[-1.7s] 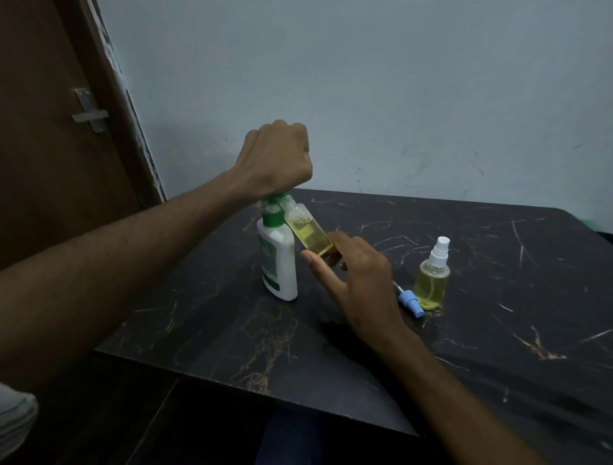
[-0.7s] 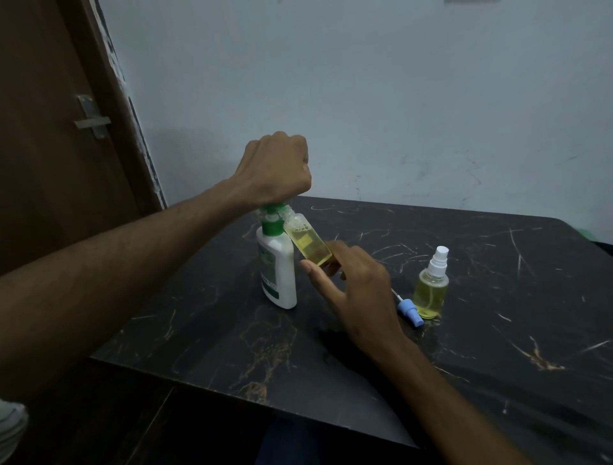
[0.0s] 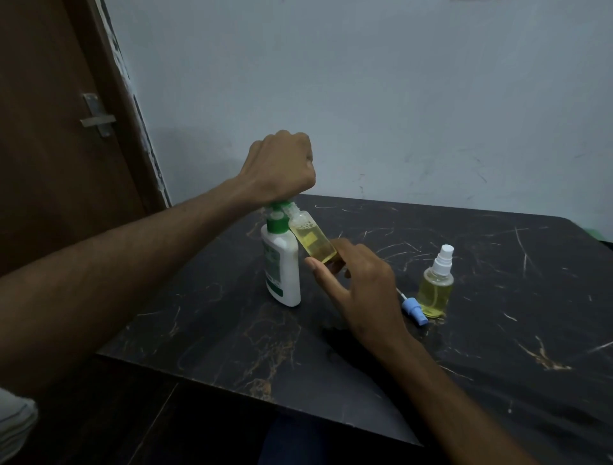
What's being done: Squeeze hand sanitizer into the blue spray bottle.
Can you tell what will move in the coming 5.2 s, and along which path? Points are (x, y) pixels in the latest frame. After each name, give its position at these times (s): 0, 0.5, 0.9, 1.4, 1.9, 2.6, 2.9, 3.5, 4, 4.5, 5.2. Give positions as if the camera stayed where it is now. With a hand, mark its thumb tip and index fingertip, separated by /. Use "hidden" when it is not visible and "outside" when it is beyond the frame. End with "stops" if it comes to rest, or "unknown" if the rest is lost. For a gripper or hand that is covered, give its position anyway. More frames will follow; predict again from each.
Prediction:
right hand: (314, 258)/(323, 257) (312, 258)/(321, 254) (313, 258)/(322, 256) (313, 259)/(321, 254) (311, 259)/(321, 258) (308, 260)/(317, 259) (308, 260)/(320, 263) (309, 258)/(319, 257) (310, 254)/(316, 244) stops

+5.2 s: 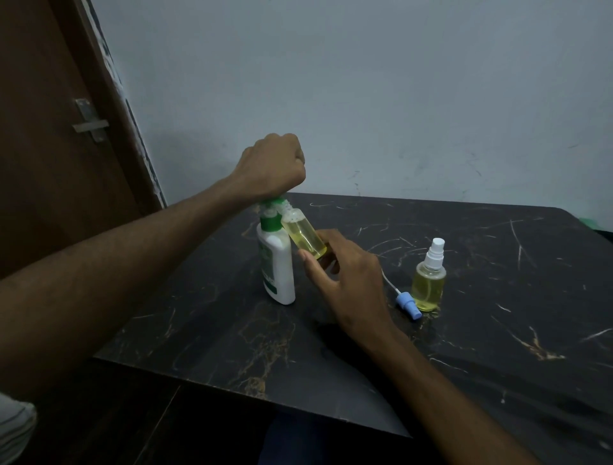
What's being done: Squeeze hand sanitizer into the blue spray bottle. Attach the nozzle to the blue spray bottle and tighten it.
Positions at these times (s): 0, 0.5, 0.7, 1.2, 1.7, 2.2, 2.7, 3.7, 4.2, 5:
small clear bottle of yellow liquid: (305, 235) (303, 235) (304, 234) (304, 235) (310, 231) (317, 230) (316, 232) (328, 302) stops
blue spray nozzle with tube: (406, 302) (406, 302) (406, 302) (406, 302) (406, 302) (406, 302) (406, 302) (406, 302) (403, 302) (425, 359)
left hand: (290, 168)/(290, 173) (290, 170)/(293, 177) (290, 167)/(295, 175) (286, 168)/(286, 173) (276, 152)/(278, 162) (254, 178)/(246, 183) (329, 264)/(317, 249) (338, 318)/(329, 307) (338, 321)/(329, 313) (340, 320)/(331, 312)
right hand: (306, 251)/(309, 240) (305, 250)/(309, 239) (305, 250)/(310, 240) (306, 249)/(309, 241) (310, 249)/(315, 243) (313, 249)/(322, 245) (309, 254)/(315, 247) (425, 331)/(429, 318) (413, 318)/(429, 327) (438, 386)/(447, 383)

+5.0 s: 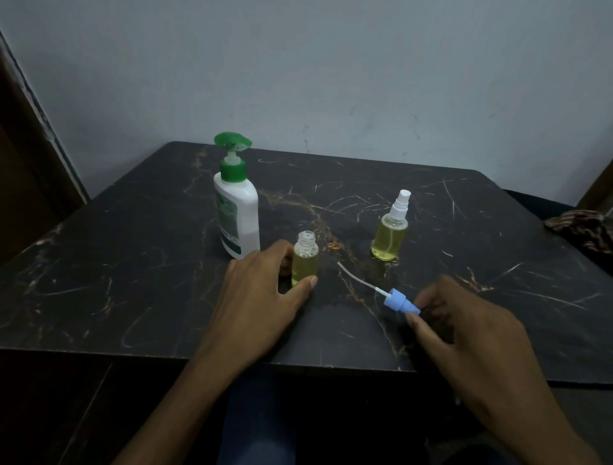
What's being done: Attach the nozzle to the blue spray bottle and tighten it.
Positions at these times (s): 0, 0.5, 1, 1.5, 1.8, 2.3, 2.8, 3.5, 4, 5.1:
small clear bottle of yellow liquid: (305, 261) (303, 261) (302, 260) (302, 264) (304, 264) (303, 265) (303, 265) (305, 266) (310, 267) (340, 246)
blue spray nozzle with tube: (396, 301) (379, 210) (353, 209) (307, 232) (310, 235) (309, 233) (308, 234) (310, 232) (314, 233) (338, 218)
left hand: (317, 273)/(306, 266) (315, 273)/(305, 268) (315, 272)/(304, 267) (315, 272)/(306, 268) (316, 272)/(305, 269) (315, 272)/(308, 259) (316, 274)/(310, 252) (313, 272)/(303, 263) (313, 275)/(316, 252) (341, 254)/(337, 247)
right hand: (409, 322)/(421, 319) (404, 216)/(397, 201) (375, 209)/(362, 193) (318, 216)/(297, 217) (308, 221)/(309, 220) (302, 230)/(290, 218) (281, 233)/(330, 223) (293, 242)/(315, 231) (293, 233)/(320, 232) (387, 254)/(398, 229)

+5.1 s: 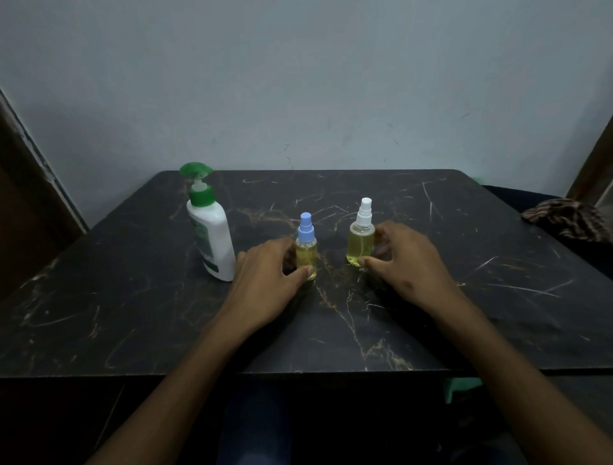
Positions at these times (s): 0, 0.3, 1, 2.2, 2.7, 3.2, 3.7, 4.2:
small clear bottle of yellow liquid: (306, 256) (316, 247) (333, 232) (332, 226) stops
blue spray nozzle with tube: (306, 230) (316, 222) (333, 207) (337, 202) stops
spray bottle with white nozzle: (361, 237) (357, 238) (356, 228) (356, 223) stops
white sanitizer bottle with green pump: (210, 230) (210, 230) (210, 230) (210, 230) (218, 228) (252, 216) (264, 210) (264, 210)
left hand: (312, 263)/(308, 258) (321, 255)/(314, 250) (337, 236)/(331, 232) (187, 263)/(166, 234) (218, 270)/(212, 231) (254, 255)/(249, 223) (266, 248)/(257, 217) (244, 260)/(234, 231)
right hand: (358, 259)/(368, 235) (352, 257)/(361, 237) (350, 246)/(356, 223) (237, 282)/(246, 255) (242, 264)/(246, 256) (274, 245)/(280, 246) (293, 242)/(296, 242) (369, 243)/(375, 233)

